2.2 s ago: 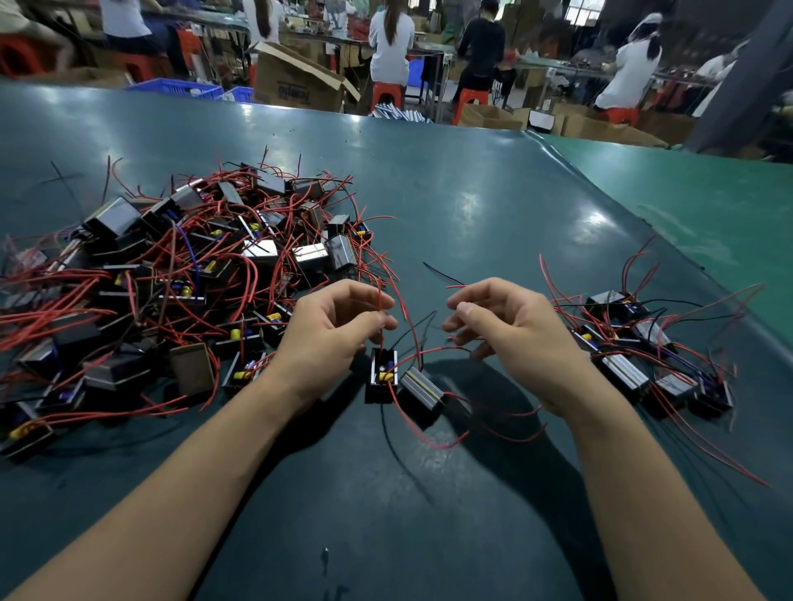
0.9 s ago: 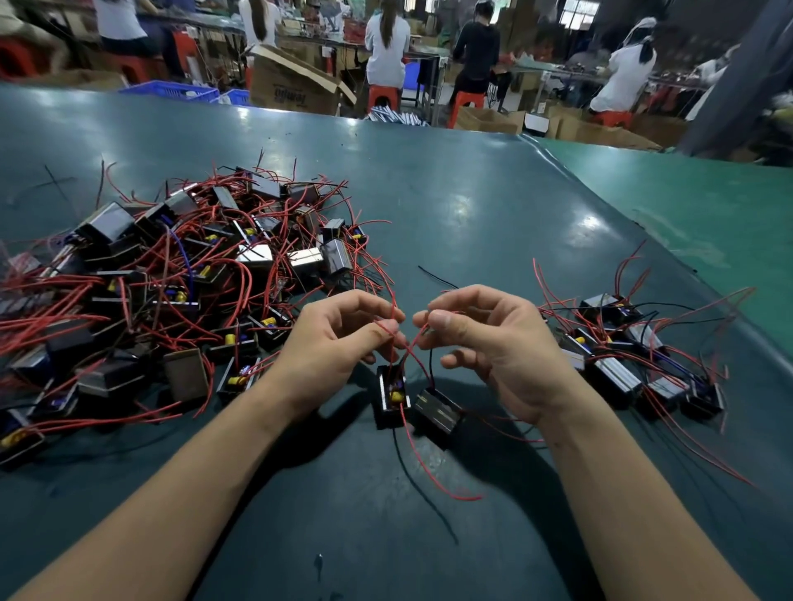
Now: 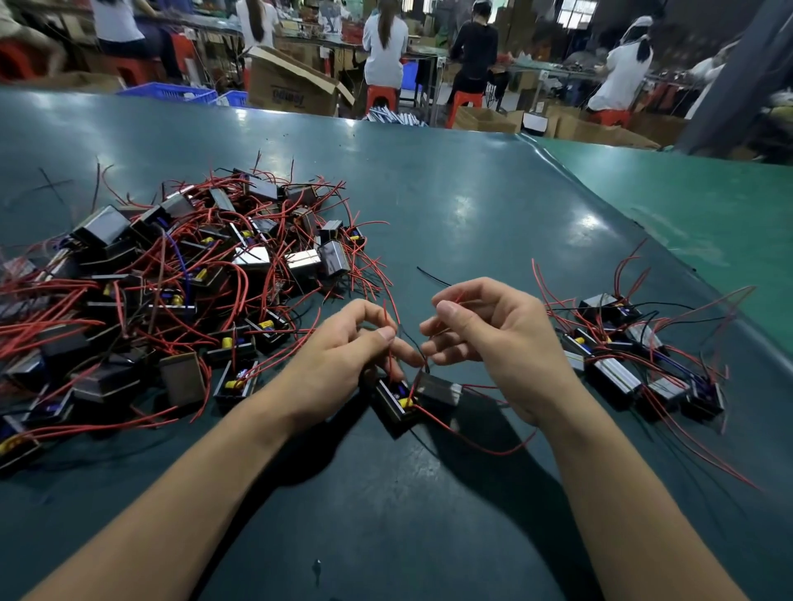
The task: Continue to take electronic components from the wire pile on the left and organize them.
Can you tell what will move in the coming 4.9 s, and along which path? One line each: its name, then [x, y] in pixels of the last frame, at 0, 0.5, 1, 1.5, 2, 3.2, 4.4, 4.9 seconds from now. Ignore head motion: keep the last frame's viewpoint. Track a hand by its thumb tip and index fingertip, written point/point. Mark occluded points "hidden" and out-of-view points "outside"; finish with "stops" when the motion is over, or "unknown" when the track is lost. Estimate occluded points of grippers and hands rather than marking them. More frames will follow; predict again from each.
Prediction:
black driver module with yellow part and red wires: [394, 403] [382, 399] [370, 391] [367, 396] [359, 405] [358, 406] hidden hidden
silver-sided driver module with red wires: [437, 397] [431, 399] [411, 429] [408, 424] [403, 429] [399, 431] [380, 428] [377, 428]
left hand: [391, 329]/[393, 335] [389, 326]/[392, 331] [411, 338]/[416, 331] [409, 332]/[415, 329] [406, 336]/[409, 336] [404, 331]/[402, 338] [395, 332]/[392, 342] [398, 329]/[393, 337]
right hand: [443, 308]/[439, 309] [451, 306]/[456, 304] [427, 315]/[428, 307] [423, 311]/[426, 313] [435, 308]/[436, 297] [422, 318]/[421, 316] [417, 315]/[414, 311] [426, 321]/[420, 310]

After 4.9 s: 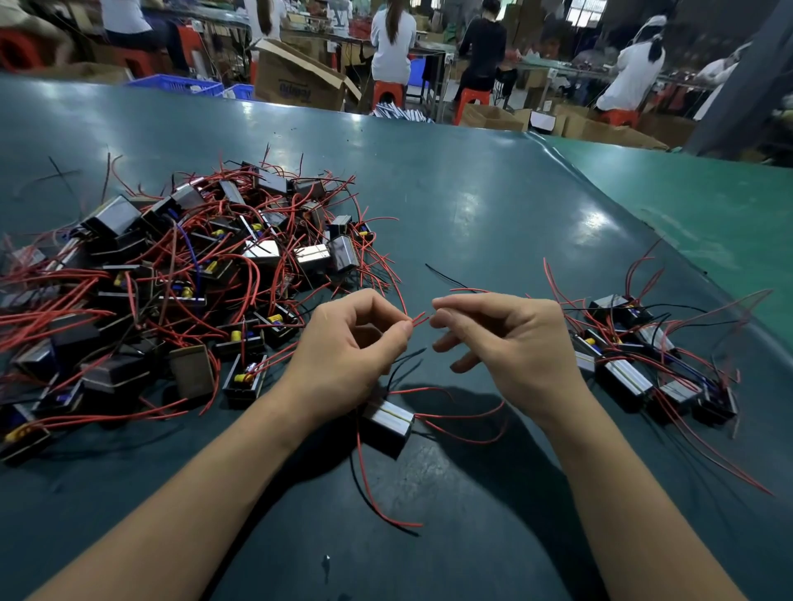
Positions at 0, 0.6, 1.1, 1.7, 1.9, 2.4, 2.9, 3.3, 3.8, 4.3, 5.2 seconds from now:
silver-sided driver module with red wires: [387, 425] [381, 431] [375, 429] [374, 428] [375, 424] [373, 416] [385, 427] [396, 412] [480, 400] [538, 391] [561, 401]
left hand: [409, 326]/[404, 334] [419, 340]/[414, 347] [412, 337]/[414, 342] [414, 332]/[416, 337] [412, 331]/[415, 336] [401, 319]/[406, 324] [419, 333]/[422, 335] [323, 262]/[344, 268] [347, 284]/[342, 299] [293, 299]/[281, 285] [311, 301]/[309, 252]
right hand: [438, 318]/[433, 306] [437, 321]/[433, 331] [423, 322]/[443, 349] [431, 328]/[433, 359] [426, 337]/[438, 340] [433, 333]/[428, 303] [435, 330]/[458, 342] [374, 345]/[384, 317] [494, 328]/[483, 321] [519, 324]/[526, 300] [483, 321]/[504, 351]

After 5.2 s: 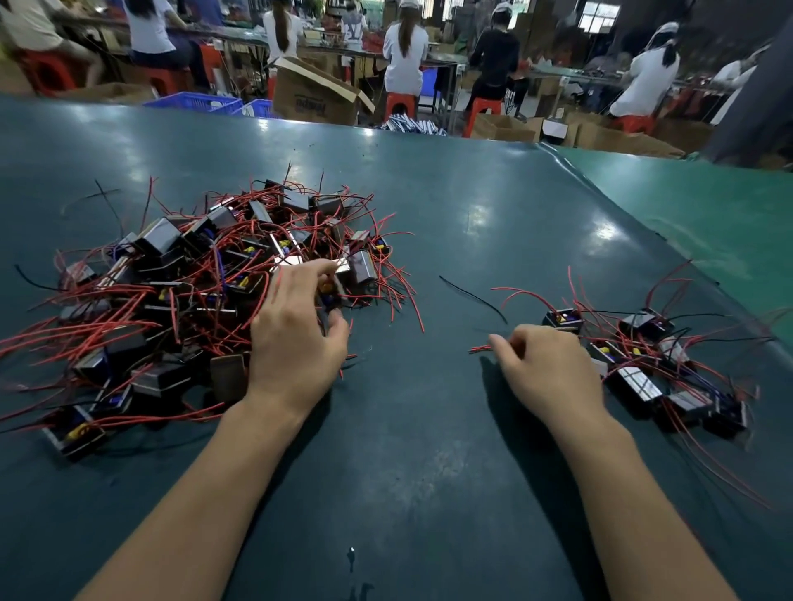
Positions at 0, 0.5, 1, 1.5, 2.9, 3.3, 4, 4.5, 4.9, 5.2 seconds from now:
silver-sided driver module with red wires: [568, 408] [584, 415] stops
black driver module with yellow part and red wires: [328, 292] [433, 350] [441, 351] [441, 380] [414, 382] [410, 371] [446, 389] [448, 390] [444, 390] [450, 396]
silver-sided driver module with red wires: [338, 266] [338, 266] [345, 246] [386, 390] [395, 397] [417, 395] [419, 395] [418, 393] [415, 400] [419, 405]
left hand: [333, 313]/[332, 268] [354, 316]/[379, 301] [344, 259]/[338, 218] [404, 411]/[403, 375] [413, 386]/[402, 363] [434, 410]/[404, 349] [425, 342]/[392, 362] [425, 357]/[414, 333] [426, 361]/[398, 334] [420, 358]/[418, 351]
right hand: [494, 331]/[514, 359] [431, 342]/[439, 327] [441, 343]/[447, 339] [438, 363]/[447, 354] [442, 350]/[440, 323] [482, 302]/[486, 304] [427, 348]/[424, 358] [435, 350]/[428, 331] [435, 341]/[432, 338] [436, 337]/[428, 326]

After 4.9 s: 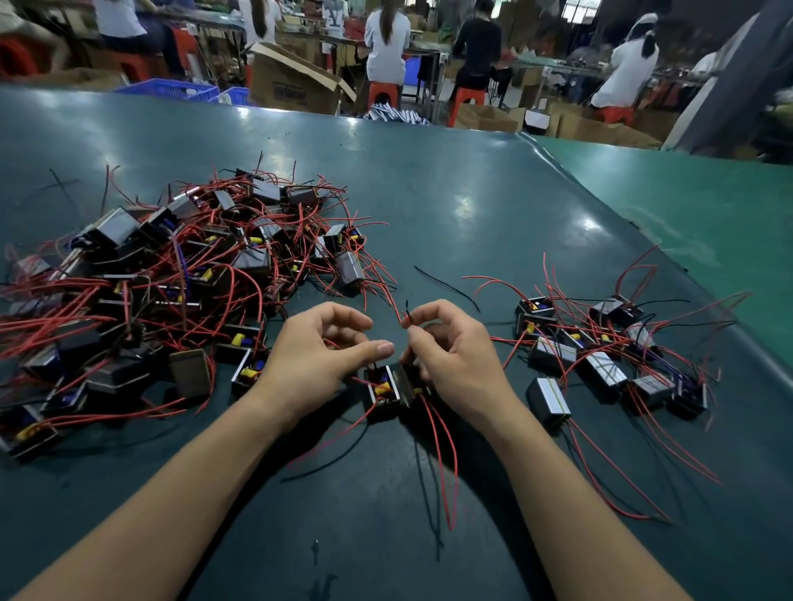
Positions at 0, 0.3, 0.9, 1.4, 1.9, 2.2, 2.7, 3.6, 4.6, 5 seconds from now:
black driver module with yellow part and red wires: [415, 380] [421, 386] [408, 389] [409, 390] [401, 403] [398, 395] [392, 399] [399, 413] [390, 416] [391, 413]
silver-sided driver module with red wires: [384, 390] [389, 396] [383, 399] [382, 397] [377, 408] [371, 403] [366, 405] [372, 413] [361, 401] [364, 405]
left hand: [395, 351]/[369, 325] [390, 348]/[388, 342] [395, 347]/[389, 337] [391, 344]/[394, 339] [399, 340]/[405, 341] [397, 335]/[400, 339] [401, 342]/[402, 343] [403, 353]/[414, 358] [401, 360]/[409, 360] [395, 355]/[402, 356]
right hand: [406, 331]/[403, 328] [407, 327]/[398, 316] [398, 329]/[393, 327] [407, 328]/[406, 320] [402, 328]/[397, 321] [412, 327]/[413, 324] [411, 325]/[424, 352] [403, 338]/[408, 343] [404, 340]/[408, 353] [397, 349]/[407, 349]

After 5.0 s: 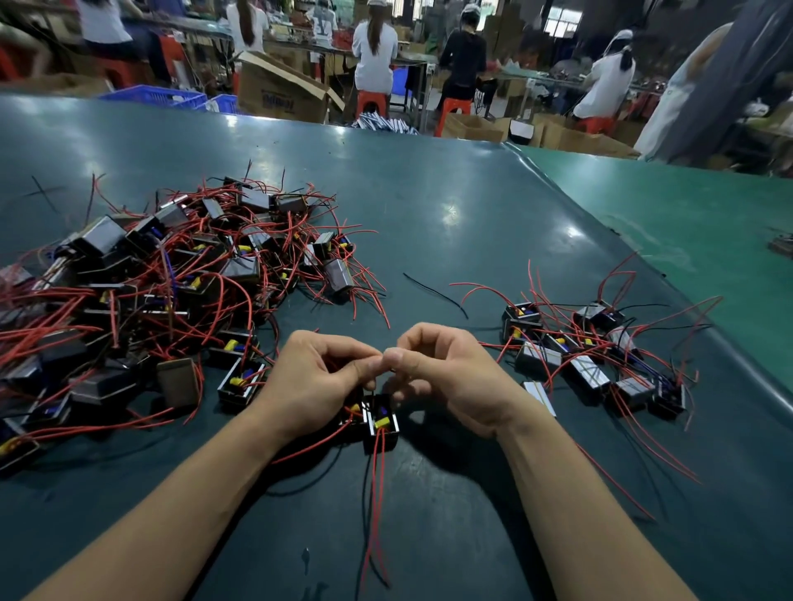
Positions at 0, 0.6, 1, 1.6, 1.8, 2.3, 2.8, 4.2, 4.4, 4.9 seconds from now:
black driver module with yellow part and red wires: [380, 420] [384, 426] [386, 427] [386, 427] [386, 430] [374, 426] [384, 414] [387, 406] stops
right hand: [385, 355]/[396, 356] [384, 357]/[402, 362] [403, 346]/[416, 355] [398, 355]/[408, 354] [395, 359]/[409, 368] [399, 349]/[396, 356] [395, 352]/[398, 350] [392, 344]/[390, 340] [397, 351]/[400, 360] [402, 358]/[415, 366]

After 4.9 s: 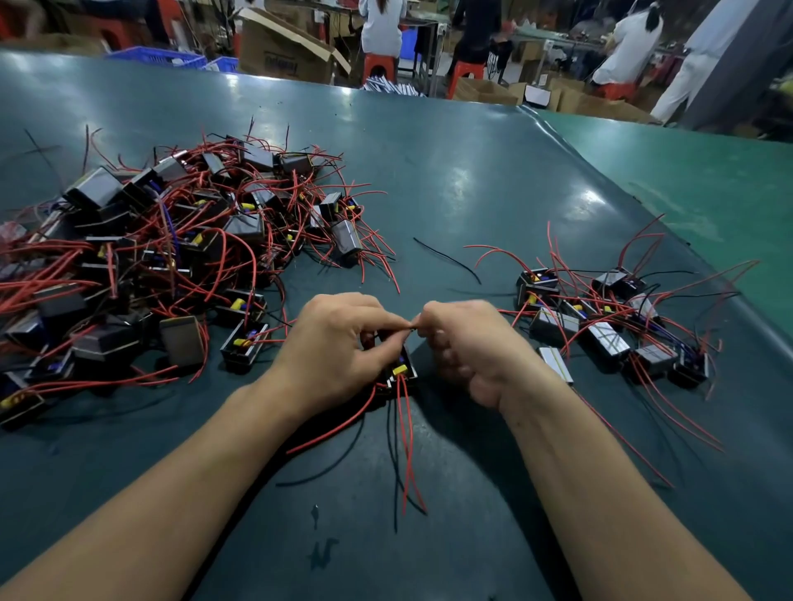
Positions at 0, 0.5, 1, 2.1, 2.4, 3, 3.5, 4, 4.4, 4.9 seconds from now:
silver-sided driver module with red wires: [375, 383] [367, 381] [373, 383] [380, 374] [378, 372] [375, 374] [376, 369] [375, 366] [380, 368] [376, 361]
left hand: [403, 328]/[409, 325] [396, 330]/[401, 325] [402, 332]/[407, 328] [401, 323]/[408, 317] [390, 322]/[399, 315] [395, 323]/[402, 319] [402, 307]/[396, 275] [383, 312]/[364, 324] [397, 334]/[395, 325] [400, 315]/[401, 305]
right hand: [413, 320]/[427, 329] [408, 327]/[408, 324] [412, 319]/[426, 335] [415, 317]/[432, 324] [403, 296]/[429, 334] [407, 321]/[406, 324] [415, 289]/[428, 324] [438, 282]/[435, 284] [401, 321]/[394, 307] [416, 317]/[425, 309]

